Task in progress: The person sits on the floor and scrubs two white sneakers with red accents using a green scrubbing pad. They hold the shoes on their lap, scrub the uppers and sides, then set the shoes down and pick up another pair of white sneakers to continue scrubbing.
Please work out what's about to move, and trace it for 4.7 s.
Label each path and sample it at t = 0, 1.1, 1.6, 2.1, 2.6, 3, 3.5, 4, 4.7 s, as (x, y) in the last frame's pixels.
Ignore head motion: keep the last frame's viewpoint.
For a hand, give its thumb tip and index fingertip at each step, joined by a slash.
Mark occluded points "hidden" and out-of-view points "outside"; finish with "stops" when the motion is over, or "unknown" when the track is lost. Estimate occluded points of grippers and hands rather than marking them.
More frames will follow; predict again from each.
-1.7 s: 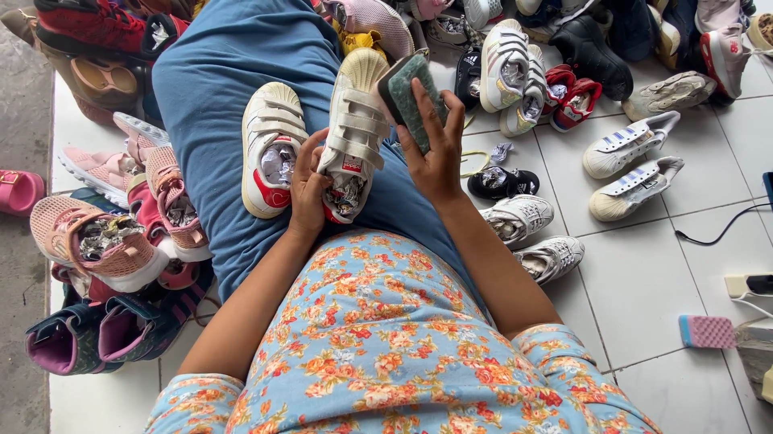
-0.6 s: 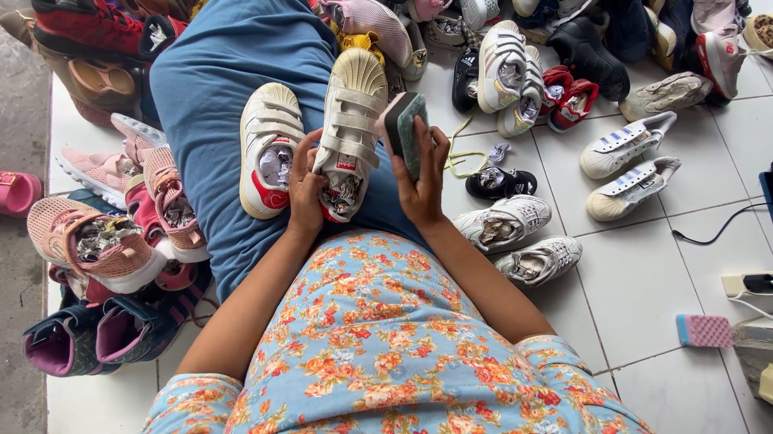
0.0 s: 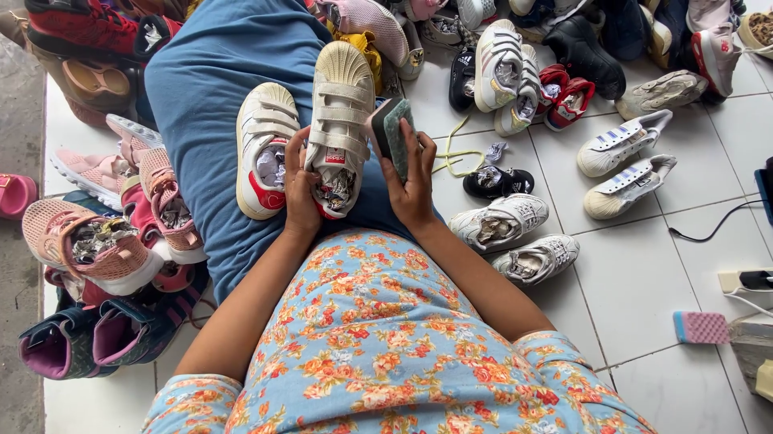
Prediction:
green and pink scrubbing sponge: (391, 136) (368, 154) (375, 151) (378, 148) (389, 169) (413, 158) (360, 119) (331, 113) (332, 100)
white sneaker with red heel: (338, 127) (322, 117) (311, 113) (307, 109) (332, 103) (366, 119) (375, 93) (287, 123) (294, 114)
left hand: (317, 177)/(307, 126) (306, 172)/(284, 128) (302, 166)/(275, 126) (304, 159)/(276, 126) (334, 144)/(312, 121) (361, 134)/(318, 117) (373, 148)/(336, 112) (291, 125)/(275, 133) (326, 133)/(292, 132)
right hand: (387, 161)/(404, 126) (366, 181)/(378, 140) (375, 179)/(387, 139) (374, 171)/(397, 128) (384, 191)/(396, 134) (424, 204)/(412, 138) (366, 179)/(369, 99) (327, 147)/(352, 82) (325, 129)/(329, 82)

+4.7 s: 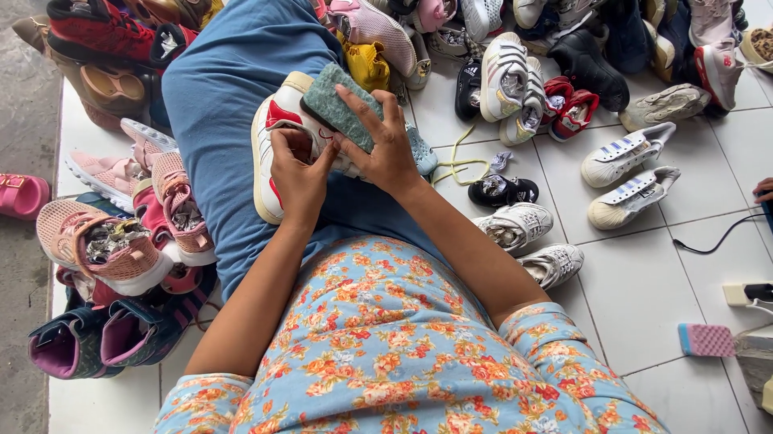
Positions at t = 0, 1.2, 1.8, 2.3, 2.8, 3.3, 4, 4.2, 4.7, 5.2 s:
green and pink scrubbing sponge: (342, 107) (380, 140) (398, 149) (397, 145) (408, 135) (385, 144) (394, 128) (381, 135) (379, 115) (344, 109)
white sneaker with red heel: (304, 121) (326, 123) (333, 123) (335, 124) (337, 124) (331, 122) (333, 122) (328, 121) (328, 123) (307, 116)
left hand: (335, 139)/(302, 138) (330, 141)/(315, 133) (334, 139)/(317, 132) (336, 139)/(320, 133) (334, 138)/(318, 131) (333, 136)/(317, 131) (334, 136)/(318, 132) (335, 136)/(318, 133) (333, 137)/(317, 134) (331, 136)/(310, 139)
right hand: (335, 135)/(340, 90) (377, 166)/(378, 124) (389, 174)/(398, 133) (390, 170)/(397, 131) (398, 158)/(411, 119) (378, 170)/(385, 128) (385, 154)/(392, 110) (376, 163)/(379, 122) (373, 142)/(379, 96) (342, 138)/(341, 94)

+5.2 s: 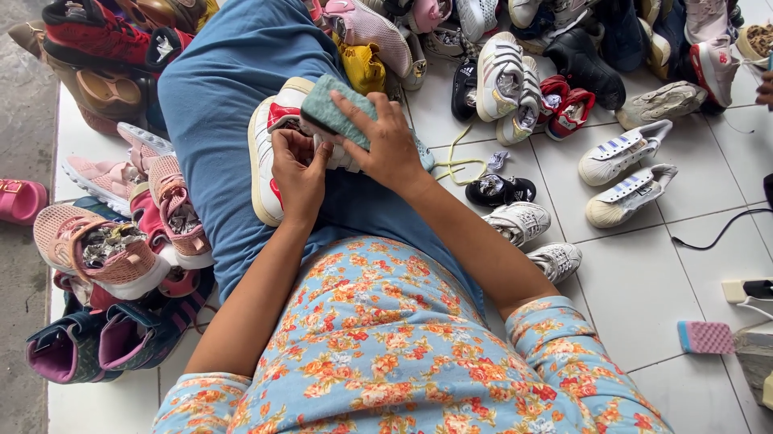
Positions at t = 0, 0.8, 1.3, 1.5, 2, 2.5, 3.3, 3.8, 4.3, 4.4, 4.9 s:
green and pink scrubbing sponge: (338, 111) (378, 108) (369, 135) (387, 127) (375, 124) (362, 141) stops
white sneaker with red heel: (302, 118) (326, 126) (320, 120) (328, 125) (321, 124) (315, 118) stops
right hand: (337, 139)/(335, 96) (370, 134)/(377, 89) (366, 164)/(370, 120) (379, 150)/(387, 109) (366, 150)/(374, 105) (354, 165)/(360, 126) (356, 168)/(363, 130) stops

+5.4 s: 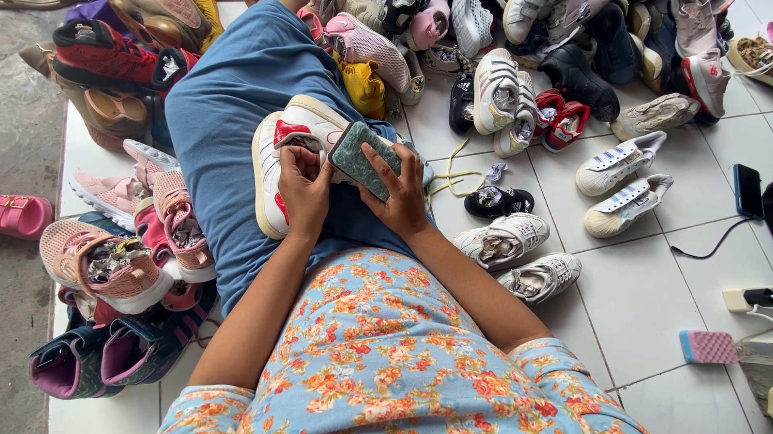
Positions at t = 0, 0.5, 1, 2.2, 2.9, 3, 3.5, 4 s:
green and pink scrubbing sponge: (365, 159) (364, 160) (365, 159) (365, 158) (348, 132) (355, 124) (345, 126) (400, 138)
white sneaker with red heel: (316, 131) (317, 132) (318, 132) (317, 130) (305, 127) (321, 142) (305, 132) (335, 142)
right hand: (358, 183)/(364, 147) (358, 183)/(365, 147) (358, 183)/(365, 147) (358, 182)/(366, 145) (345, 160)/(346, 115) (353, 149)/(353, 109) (343, 153)/(343, 110) (393, 161)/(400, 124)

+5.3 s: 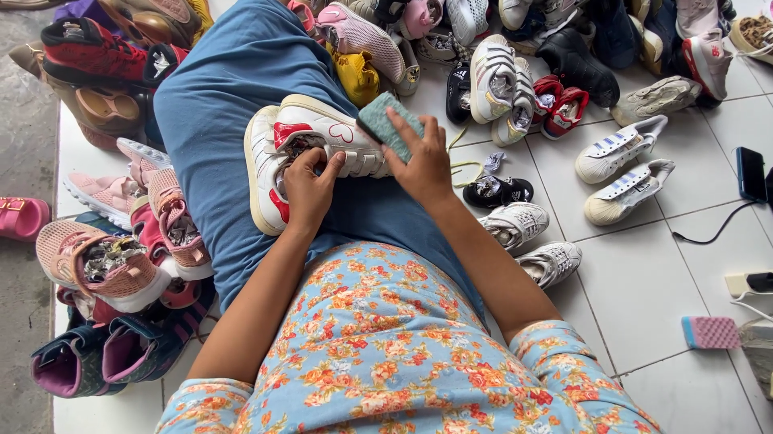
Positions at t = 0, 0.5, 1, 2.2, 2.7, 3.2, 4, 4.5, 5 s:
green and pink scrubbing sponge: (390, 127) (356, 127) (446, 134) (391, 138) (370, 156) (375, 159) (355, 169) (360, 178) (354, 182)
white sneaker with red heel: (333, 137) (307, 131) (363, 140) (362, 109) (353, 107) (348, 106) (321, 181) stops
left hand: (342, 150)/(332, 169) (343, 149)/(332, 170) (355, 132)/(354, 150) (318, 126)/(325, 136) (309, 128)/(315, 140) (304, 126)/(311, 139) (329, 190)/(324, 182) (330, 203)/(296, 201) (330, 190)/(297, 188)
right hand: (384, 149)/(390, 110) (353, 151)/(355, 108) (433, 153)/(454, 118) (383, 163)/(401, 133) (367, 182)/(376, 150) (371, 184)/(382, 155) (365, 178)/(355, 158) (361, 182)/(376, 163) (357, 192)/(353, 169)

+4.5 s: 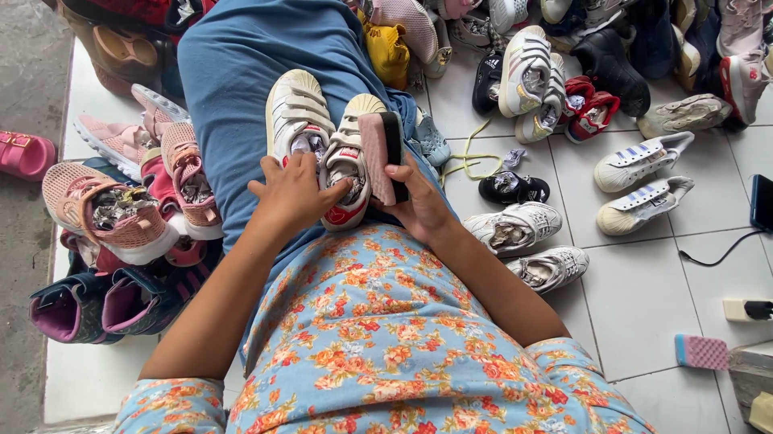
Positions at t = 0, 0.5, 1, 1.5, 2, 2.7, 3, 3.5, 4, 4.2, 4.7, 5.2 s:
green and pink scrubbing sponge: (383, 158) (378, 161) (330, 134) (130, 302) (185, 306) (481, 116) (510, 107) (507, 97) (507, 99) (509, 106) (502, 120) (494, 118)
white sneaker with red heel: (349, 163) (348, 161) (301, 104) (108, 245) (184, 267) (240, 252) stops
white sneaker with red heel: (298, 124) (299, 125) (242, 102) (30, 250) (68, 292) (129, 278) stops
white sneaker with striped straps: (525, 70) (525, 70) (525, 70) (525, 70) (525, 70) (525, 70) (525, 70) (532, 69) (529, 66) (531, 67) (528, 78) (478, 63)
white sneaker with striped straps: (545, 101) (545, 101) (545, 101) (545, 101) (545, 101) (545, 101) (545, 101) (557, 93) (557, 88) (559, 90) (555, 100) (529, 62)
left hand: (350, 180)/(314, 174) (351, 167)/(316, 161) (302, 144)/(262, 138) (67, 334)/(63, 325) (134, 320)/(138, 323) (259, 196)/(257, 173) (366, 172)/(365, 156) (449, 168)/(453, 152) (458, 172)/(461, 162) (449, 178)/(453, 170) (449, 168)/(454, 159) (455, 109)/(424, 84)
right hand: (387, 162)/(400, 144) (382, 171)/(377, 148) (342, 165)/(336, 122) (156, 316)/(135, 277) (208, 314)/(190, 288) (477, 129)/(481, 111) (501, 116)/(523, 105) (496, 115)/(522, 93) (496, 118)/(524, 99) (500, 122)/(530, 105) (486, 135)/(518, 122) (475, 151)/(502, 125)

